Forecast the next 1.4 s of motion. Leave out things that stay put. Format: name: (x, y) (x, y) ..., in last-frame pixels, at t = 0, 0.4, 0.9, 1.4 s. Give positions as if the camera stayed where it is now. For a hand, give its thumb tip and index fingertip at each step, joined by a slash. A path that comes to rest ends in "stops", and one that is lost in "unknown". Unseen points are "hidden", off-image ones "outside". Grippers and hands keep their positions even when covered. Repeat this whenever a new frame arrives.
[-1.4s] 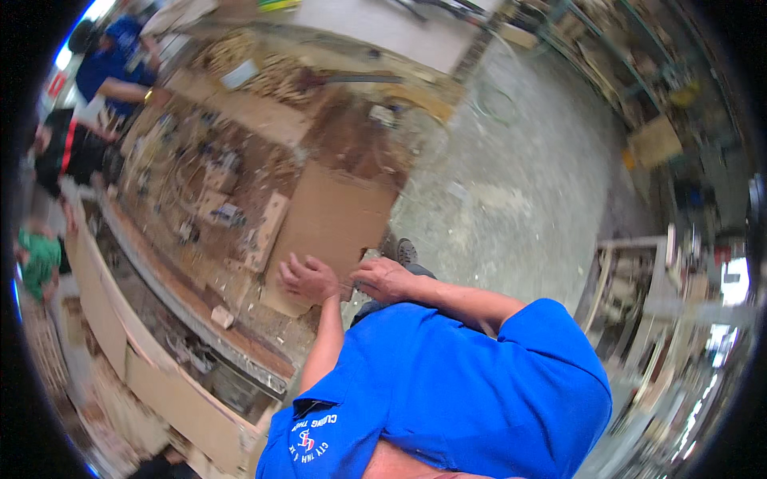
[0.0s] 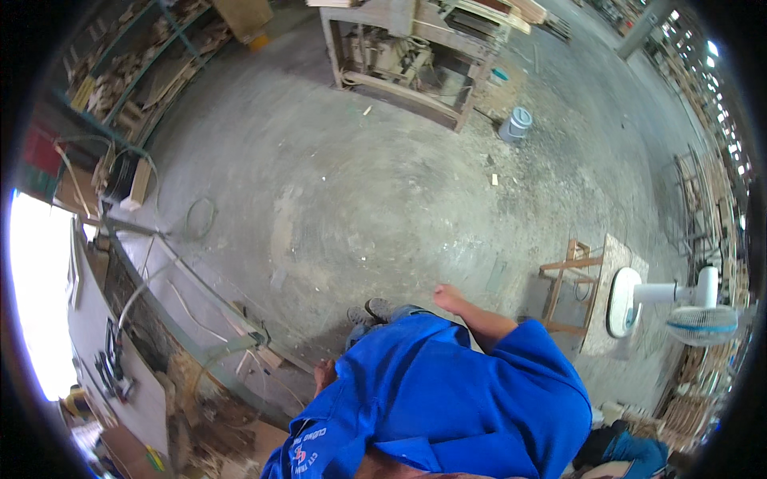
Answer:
left hand: (335, 351)/(335, 351) (332, 278)/(333, 285) (461, 191)/(453, 192) (447, 145)/(440, 150)
right hand: (429, 296)/(431, 300) (466, 310)/(465, 310) (517, 234)/(513, 238) (529, 202)/(525, 209)

